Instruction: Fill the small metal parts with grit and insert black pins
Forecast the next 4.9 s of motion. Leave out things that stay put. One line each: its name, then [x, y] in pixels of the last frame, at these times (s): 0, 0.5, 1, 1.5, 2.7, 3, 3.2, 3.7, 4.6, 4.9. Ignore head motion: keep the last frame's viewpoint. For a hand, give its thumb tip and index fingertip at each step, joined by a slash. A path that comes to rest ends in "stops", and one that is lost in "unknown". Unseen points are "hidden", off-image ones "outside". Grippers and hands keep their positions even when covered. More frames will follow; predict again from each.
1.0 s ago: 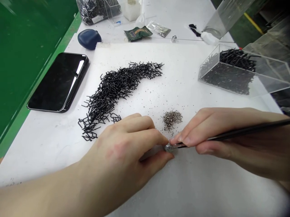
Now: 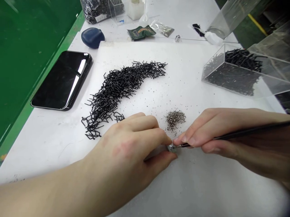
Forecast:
black tweezers: [238, 132] [237, 132] [238, 132] [238, 131] [271, 97] [264, 124] [229, 139] stops
left hand: [167, 143]/[169, 150] [164, 147]/[165, 149] [168, 147]/[168, 148] [167, 148]/[168, 148] [164, 144]/[169, 148] [164, 144]/[169, 146] [164, 148]/[168, 148] [171, 153]/[170, 150] [173, 154]/[171, 153] [173, 155]/[171, 153]
right hand: [190, 151]/[191, 158] [192, 148]/[190, 154] [189, 150]/[187, 151] [190, 150]/[190, 153] [212, 101]/[212, 109] [242, 108]/[224, 112] [245, 120]/[220, 117] [120, 116]/[117, 122] [121, 96]/[109, 104] [123, 102]/[110, 104]

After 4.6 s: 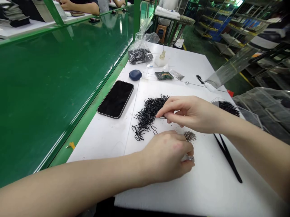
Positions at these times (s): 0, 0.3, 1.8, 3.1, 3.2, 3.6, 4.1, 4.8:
small silver metal part: [191, 159] [191, 159] [191, 159] [200, 133] [200, 132] [202, 132] [202, 132] [206, 136]
small black pin: hidden [162, 119] [168, 112] [213, 131] [213, 132] [212, 132] [211, 133] [210, 139]
left hand: [190, 161]/[188, 160] [190, 162]/[188, 161] [190, 161]/[189, 161] [211, 147]/[204, 132] [209, 139]/[204, 128] [214, 136]/[203, 127] [217, 137]/[203, 128] [222, 146]/[208, 135]
right hand: [165, 117]/[156, 120] [165, 120]/[158, 120] [165, 113]/[169, 114] [210, 135]/[223, 135] [208, 134]/[223, 135] [209, 135]/[229, 127] [208, 135]/[222, 130] [210, 142]/[226, 146]

